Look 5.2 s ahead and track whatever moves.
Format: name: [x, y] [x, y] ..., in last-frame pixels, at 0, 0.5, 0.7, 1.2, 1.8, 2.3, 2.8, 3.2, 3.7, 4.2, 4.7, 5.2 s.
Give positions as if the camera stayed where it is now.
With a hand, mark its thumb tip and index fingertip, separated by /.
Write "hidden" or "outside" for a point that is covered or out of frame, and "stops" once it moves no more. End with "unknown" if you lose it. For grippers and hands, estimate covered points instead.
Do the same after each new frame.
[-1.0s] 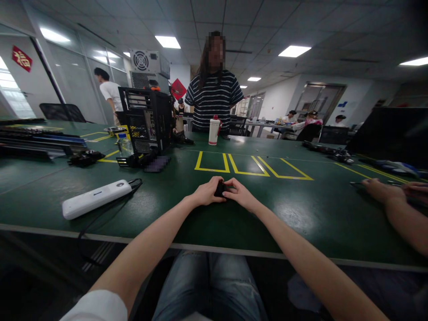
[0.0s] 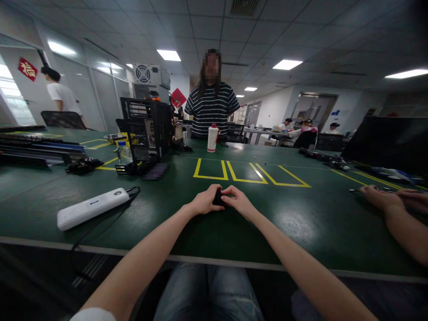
small black computer mouse: [218, 197] [218, 197] [218, 197] [218, 197] [218, 197] [218, 197] [215, 223] [143, 259] [110, 228] [110, 227] [107, 229] [204, 195]
left hand: [224, 209]/[223, 188] [223, 209]/[223, 189] [224, 209]/[222, 189] [224, 209]/[222, 189] [224, 209]/[223, 189] [223, 208]/[222, 189] [212, 234]/[223, 208] [150, 268]/[166, 241] [115, 232]/[124, 217] [115, 231]/[123, 216] [110, 234]/[120, 220] [208, 203]/[209, 195]
right hand: [223, 198]/[223, 194] [223, 203]/[224, 195] [224, 198]/[223, 194] [224, 202]/[224, 195] [223, 206]/[226, 195] [227, 207]/[228, 193] [225, 225]/[226, 205] [145, 261]/[160, 221] [221, 210]/[220, 201] [245, 215]/[243, 210] [245, 218]/[243, 213] [223, 202]/[221, 200]

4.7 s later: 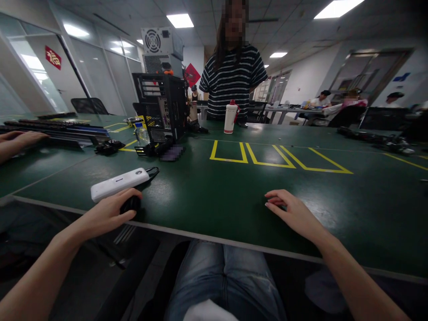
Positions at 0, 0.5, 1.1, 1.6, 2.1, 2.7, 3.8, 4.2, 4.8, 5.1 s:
small black computer mouse: [130, 205] [223, 178] [239, 177] stops
left hand: [133, 210]/[142, 198] [226, 186]/[228, 178] [243, 188]/[245, 169] stops
right hand: [269, 204]/[266, 198] [244, 186]/[241, 184] [244, 178]/[243, 173] [244, 178]/[243, 173] [244, 180]/[243, 175] [244, 182]/[244, 174] [244, 176]/[242, 174] stops

